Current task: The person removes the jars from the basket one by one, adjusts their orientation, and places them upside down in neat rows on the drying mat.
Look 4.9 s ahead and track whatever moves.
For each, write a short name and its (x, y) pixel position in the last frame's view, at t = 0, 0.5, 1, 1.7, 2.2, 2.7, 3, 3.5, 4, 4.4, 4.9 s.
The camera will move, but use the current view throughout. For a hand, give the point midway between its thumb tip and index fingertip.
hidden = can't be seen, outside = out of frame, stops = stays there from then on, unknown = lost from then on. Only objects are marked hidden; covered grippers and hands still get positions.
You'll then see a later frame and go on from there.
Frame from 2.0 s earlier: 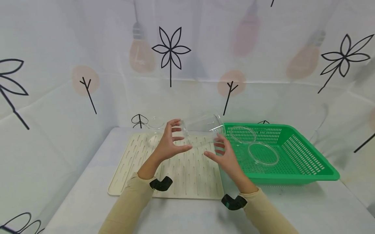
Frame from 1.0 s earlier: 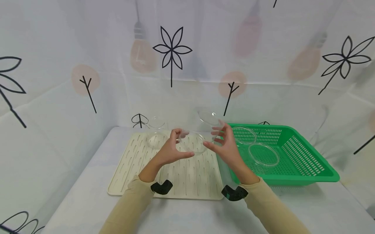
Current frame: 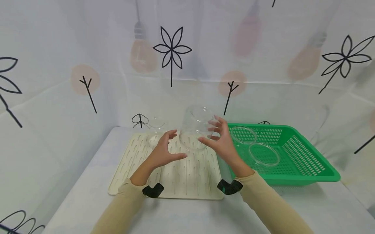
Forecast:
clear plastic jar: (197, 129) (195, 128) (195, 128) (194, 130) (192, 135) stops
left hand: (186, 143) (170, 155) (155, 165) (136, 182) (125, 186) stops
right hand: (213, 126) (209, 126) (205, 127) (204, 130) (202, 133) (201, 134) (202, 132) (204, 127) (210, 122) (218, 119) (229, 117)

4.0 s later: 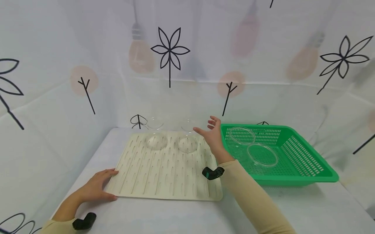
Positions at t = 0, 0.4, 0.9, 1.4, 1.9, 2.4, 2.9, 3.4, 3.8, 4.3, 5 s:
right hand: (208, 122) (215, 119) (226, 117) (238, 119) (250, 120) (259, 120) (266, 125) (272, 139) (277, 149) (275, 158) (271, 152)

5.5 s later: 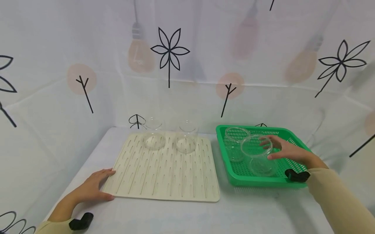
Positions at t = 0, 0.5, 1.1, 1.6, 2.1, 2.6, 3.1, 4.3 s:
clear plastic jar: (260, 155) (262, 149) (261, 141) (255, 138) (250, 138) (243, 136) (235, 135) (200, 137)
right hand: (270, 147) (272, 141) (271, 135) (262, 134) (253, 135) (246, 135) (238, 135) (210, 136)

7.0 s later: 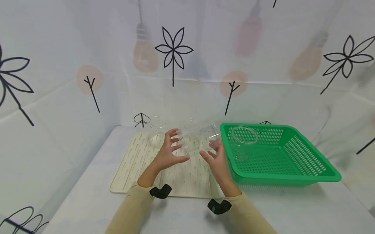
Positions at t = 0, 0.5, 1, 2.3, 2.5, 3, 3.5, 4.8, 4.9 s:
clear plastic jar: (199, 139) (197, 140) (197, 139) (182, 139) (180, 140) (170, 143) (158, 152) (154, 162) (154, 162)
left hand: (188, 143) (189, 146) (191, 150) (159, 165) (152, 168) (128, 178) (123, 183) stops
right hand: (214, 145) (213, 143) (211, 137) (194, 136) (191, 137) (179, 142) (168, 148) (174, 152) (176, 150)

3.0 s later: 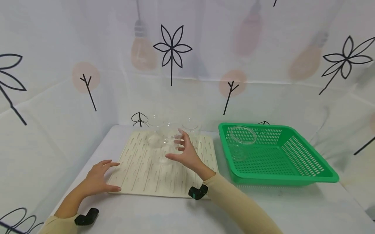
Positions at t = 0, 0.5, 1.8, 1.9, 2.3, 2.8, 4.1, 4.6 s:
clear plastic jar: (168, 143) (156, 151) (152, 161) stops
right hand: (178, 141) (166, 148) (172, 151) (174, 149) (185, 140) (199, 131) (237, 120) (247, 122)

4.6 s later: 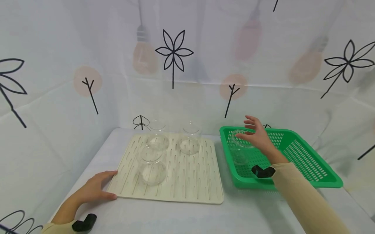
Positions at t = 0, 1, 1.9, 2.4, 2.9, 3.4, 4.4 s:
clear plastic jar: (243, 147) (243, 147) (243, 147) (243, 146) (247, 141) (247, 137) (241, 136)
left hand: (122, 186) (122, 186) (122, 186) (122, 186) (122, 186) (122, 186) (143, 155)
right hand: (248, 125) (255, 136) (254, 146) (254, 143) (257, 136) (257, 132) (249, 133)

